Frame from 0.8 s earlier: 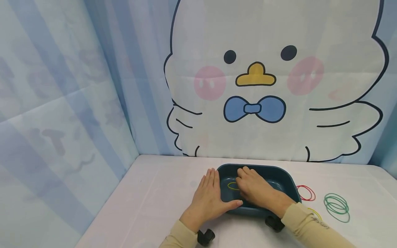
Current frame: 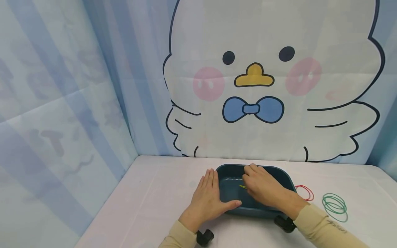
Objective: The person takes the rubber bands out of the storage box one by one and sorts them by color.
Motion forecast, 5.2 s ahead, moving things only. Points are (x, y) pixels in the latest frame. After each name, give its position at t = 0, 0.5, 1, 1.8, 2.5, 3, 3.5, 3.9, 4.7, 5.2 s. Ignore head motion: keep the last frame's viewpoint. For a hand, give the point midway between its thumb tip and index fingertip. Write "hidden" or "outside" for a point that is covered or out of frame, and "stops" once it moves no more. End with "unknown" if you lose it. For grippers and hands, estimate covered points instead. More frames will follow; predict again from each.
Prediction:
yellow rubber band: (244, 187) (250, 185) (260, 182) (280, 177) (296, 179) (305, 187) (310, 198) (310, 209) (308, 220) (308, 220)
right hand: (248, 185) (256, 183) (266, 180) (285, 177) (303, 181) (312, 188) (315, 196) (315, 209) (312, 213) (310, 211)

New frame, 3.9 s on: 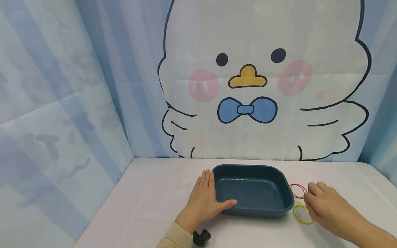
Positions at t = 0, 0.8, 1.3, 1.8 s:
yellow rubber band: (303, 206) (301, 217) stops
right hand: (308, 206) (306, 210) (303, 208) (293, 199)

